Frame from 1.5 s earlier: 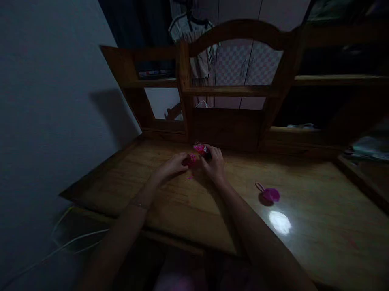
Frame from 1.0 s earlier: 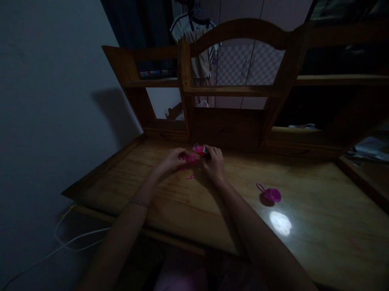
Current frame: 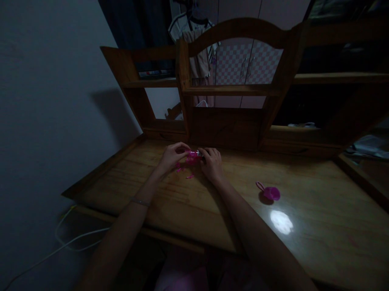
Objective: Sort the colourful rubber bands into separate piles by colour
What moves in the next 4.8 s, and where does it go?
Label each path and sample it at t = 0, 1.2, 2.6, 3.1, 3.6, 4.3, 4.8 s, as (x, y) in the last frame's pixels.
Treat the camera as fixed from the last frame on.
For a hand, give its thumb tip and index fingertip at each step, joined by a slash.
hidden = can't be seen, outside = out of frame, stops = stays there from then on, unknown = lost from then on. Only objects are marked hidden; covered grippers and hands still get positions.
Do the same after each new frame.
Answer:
left hand: (191, 153)/(190, 150) (190, 148)/(194, 143) (192, 148)/(192, 146) (187, 150)/(195, 145) (192, 148)/(193, 145) (188, 147)/(196, 141) (178, 143)/(190, 148)

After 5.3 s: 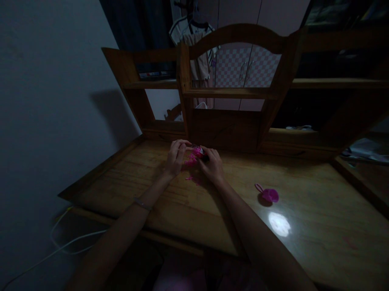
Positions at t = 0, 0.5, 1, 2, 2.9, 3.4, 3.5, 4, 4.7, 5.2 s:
bunch of pink rubber bands: (191, 162) (191, 162) (193, 161) (183, 157) (189, 154) (191, 152) (191, 152) (194, 150) (191, 150) hidden

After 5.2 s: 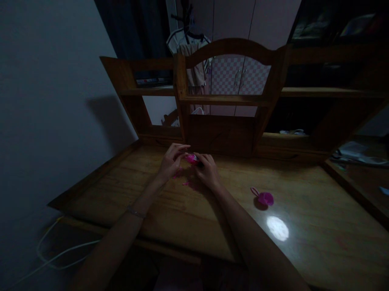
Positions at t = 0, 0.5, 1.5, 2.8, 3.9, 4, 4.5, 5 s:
small clear jar of rubber bands: (194, 160) (194, 160) (197, 157) (196, 157) (212, 151) (212, 152) (215, 151) (216, 151)
left hand: (187, 154)/(190, 147) (188, 155)/(187, 143) (185, 154)/(192, 153) (187, 155)/(191, 153) (185, 156)/(189, 151) (190, 161)/(195, 156) (193, 158)/(199, 157) (186, 164)/(190, 168)
right hand: (196, 166)/(193, 154) (195, 165)/(193, 153) (196, 163)/(197, 153) (196, 164)/(196, 153) (210, 156)/(213, 147) (210, 156)/(214, 147) (212, 155)/(217, 147) (213, 154)/(219, 147)

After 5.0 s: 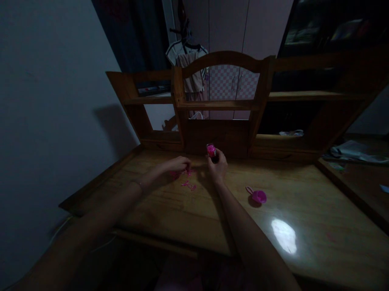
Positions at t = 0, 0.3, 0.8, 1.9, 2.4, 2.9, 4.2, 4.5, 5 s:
small clear jar of rubber bands: (212, 153) (213, 152) (212, 152) (211, 153) (206, 154) (196, 160) stops
bunch of pink rubber bands: hidden (187, 173) (191, 173) (190, 183) (186, 174) (187, 154) (193, 154) stops
left hand: (184, 167)/(189, 170) (184, 165)/(187, 166) (193, 170)/(197, 170) (186, 185)/(190, 184) (184, 179)/(187, 178) (187, 156)/(187, 154) (193, 154)/(194, 153) (192, 153)/(194, 152) (191, 152)/(193, 147)
right hand: (209, 156)/(215, 149) (210, 156)/(214, 149) (209, 156)/(214, 149) (209, 156)/(214, 149) (205, 159)/(208, 150) (197, 166)/(196, 155) stops

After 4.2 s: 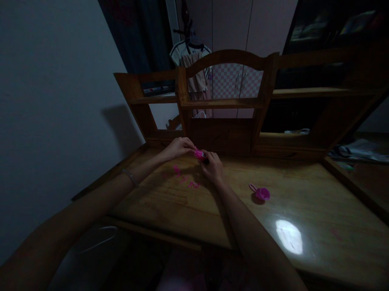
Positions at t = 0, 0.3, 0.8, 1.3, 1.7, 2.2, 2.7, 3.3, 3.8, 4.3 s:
left hand: (197, 152)/(198, 151) (196, 151)/(198, 150) (194, 150)/(196, 145) (197, 154)/(197, 154) (198, 152)/(196, 152) (195, 151)/(195, 150) (194, 150)/(201, 150) (192, 147)/(197, 148) stops

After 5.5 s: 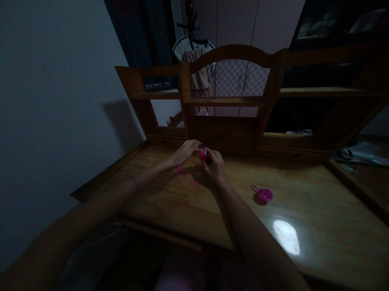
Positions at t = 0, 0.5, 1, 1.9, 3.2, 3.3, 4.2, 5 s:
small clear jar of rubber bands: (205, 154) (204, 153) (205, 152) (204, 153) (197, 158) (197, 158) (202, 156) (202, 155)
bunch of pink rubber bands: (179, 170) (179, 170) (179, 170) (181, 171) (194, 153) (195, 154) (200, 154) (199, 152)
left hand: (198, 142)/(203, 145) (184, 132)/(192, 141) (180, 162)/(179, 164) (178, 175)/(180, 174) (190, 155)/(191, 151) (190, 155)/(191, 151) (197, 152)/(195, 151) (193, 149)/(194, 148)
right hand: (203, 159)/(204, 149) (204, 158)/(206, 148) (204, 158)/(206, 148) (203, 159)/(205, 149) (199, 163)/(197, 152) (199, 163)/(198, 152) (201, 161)/(201, 150) (201, 160)/(202, 149)

